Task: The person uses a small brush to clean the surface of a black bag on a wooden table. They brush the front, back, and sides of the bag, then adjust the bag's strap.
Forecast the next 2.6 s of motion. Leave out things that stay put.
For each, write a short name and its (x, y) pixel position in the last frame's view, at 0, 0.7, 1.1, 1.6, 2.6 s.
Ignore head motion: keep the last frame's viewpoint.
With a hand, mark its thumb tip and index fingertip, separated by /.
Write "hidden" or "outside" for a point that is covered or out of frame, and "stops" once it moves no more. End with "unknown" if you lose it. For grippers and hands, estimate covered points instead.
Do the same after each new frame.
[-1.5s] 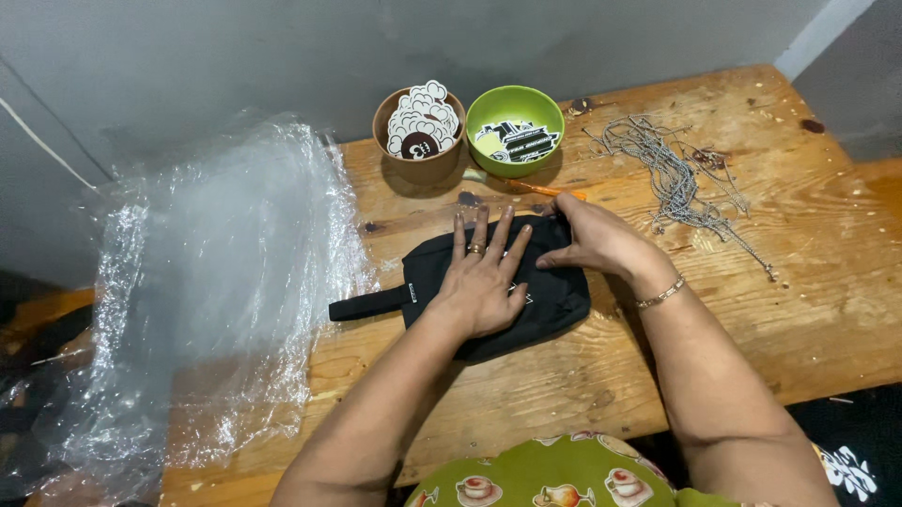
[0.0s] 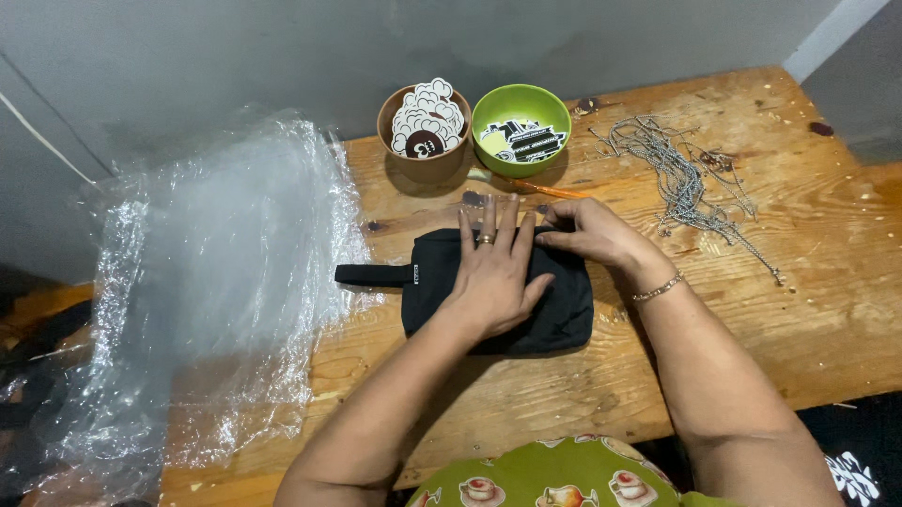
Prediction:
left hand: (549, 281)/(530, 217) (555, 285)/(542, 226) (555, 284)/(539, 231) (555, 288)/(548, 233) (555, 288)/(568, 244)
right hand: (536, 243)/(538, 235) (549, 227)/(548, 236) (549, 229)/(543, 233) (549, 229)/(540, 236) (557, 228)/(541, 227)

